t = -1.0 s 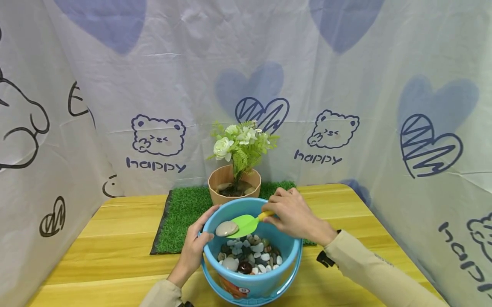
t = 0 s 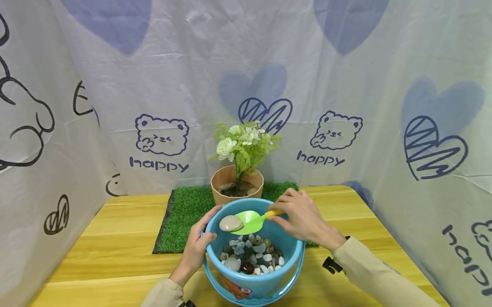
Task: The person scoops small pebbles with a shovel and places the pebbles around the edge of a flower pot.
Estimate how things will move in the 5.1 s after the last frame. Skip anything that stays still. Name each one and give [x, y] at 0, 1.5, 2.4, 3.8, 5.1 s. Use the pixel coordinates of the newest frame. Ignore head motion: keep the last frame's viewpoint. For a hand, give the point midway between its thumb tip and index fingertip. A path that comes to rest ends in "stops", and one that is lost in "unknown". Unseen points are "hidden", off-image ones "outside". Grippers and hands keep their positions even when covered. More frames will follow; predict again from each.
green shovel with yellow handle: [253, 222] [256, 210] [257, 187] [251, 186] [252, 183]
flat beige oval pebble: [231, 223] [236, 209] [239, 186] [235, 190] [229, 192]
right hand: [265, 212] [271, 204] [269, 184] [258, 181] [263, 176]

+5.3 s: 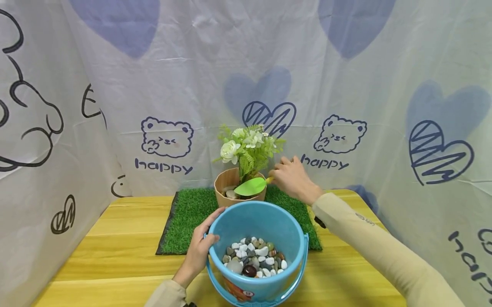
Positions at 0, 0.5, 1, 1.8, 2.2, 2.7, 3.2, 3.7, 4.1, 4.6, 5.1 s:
green shovel with yellow handle: [255, 185] [255, 187] [252, 188] [252, 197] [254, 212] [257, 239] [266, 263] [257, 246] [256, 240] [255, 240] [252, 236]
rounded light gray pebble: [235, 267] [235, 267] [235, 267] [235, 267] [235, 267] [235, 267] [235, 267] [235, 249] [234, 246] [233, 245] [230, 242]
right hand: [267, 180] [268, 182] [267, 187] [272, 199] [273, 209] [274, 231] [273, 244] [269, 235] [266, 229] [266, 229] [262, 225]

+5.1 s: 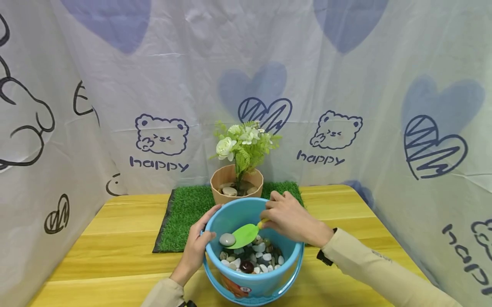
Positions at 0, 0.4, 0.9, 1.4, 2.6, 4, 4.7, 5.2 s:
green shovel with yellow handle: [248, 233] [248, 231] [248, 227] [252, 220] [252, 218] [257, 207] [261, 195] [261, 188]
rounded light gray pebble: [227, 240] [227, 239] [225, 232] [229, 222] [230, 219] [237, 205] [246, 194] [246, 186]
right hand: [258, 222] [258, 219] [262, 216] [267, 210] [268, 210] [273, 201] [275, 191] [273, 185]

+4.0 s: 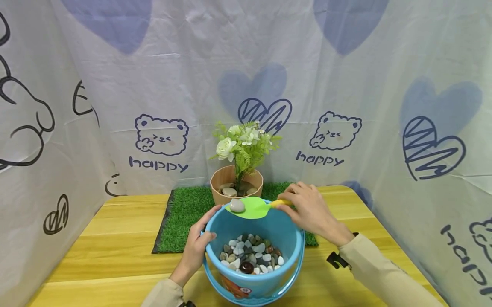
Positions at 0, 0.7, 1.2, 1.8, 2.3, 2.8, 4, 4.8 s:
green shovel with yellow handle: [257, 207] [261, 196] [261, 189] [259, 188] [259, 187] [258, 185] [256, 190] [260, 194]
rounded light gray pebble: [238, 206] [246, 194] [246, 186] [246, 185] [249, 182] [251, 192] stops
right hand: [272, 202] [275, 191] [273, 186] [271, 187] [271, 187] [272, 187] [272, 191] [274, 203]

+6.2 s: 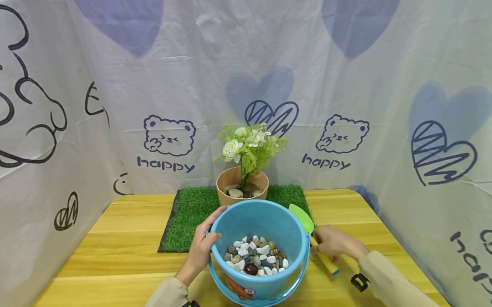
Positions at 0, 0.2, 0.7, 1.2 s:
green shovel with yellow handle: [306, 225] [310, 231] [313, 238] [312, 238]
right hand: [309, 244] [312, 251] [310, 259] [308, 262]

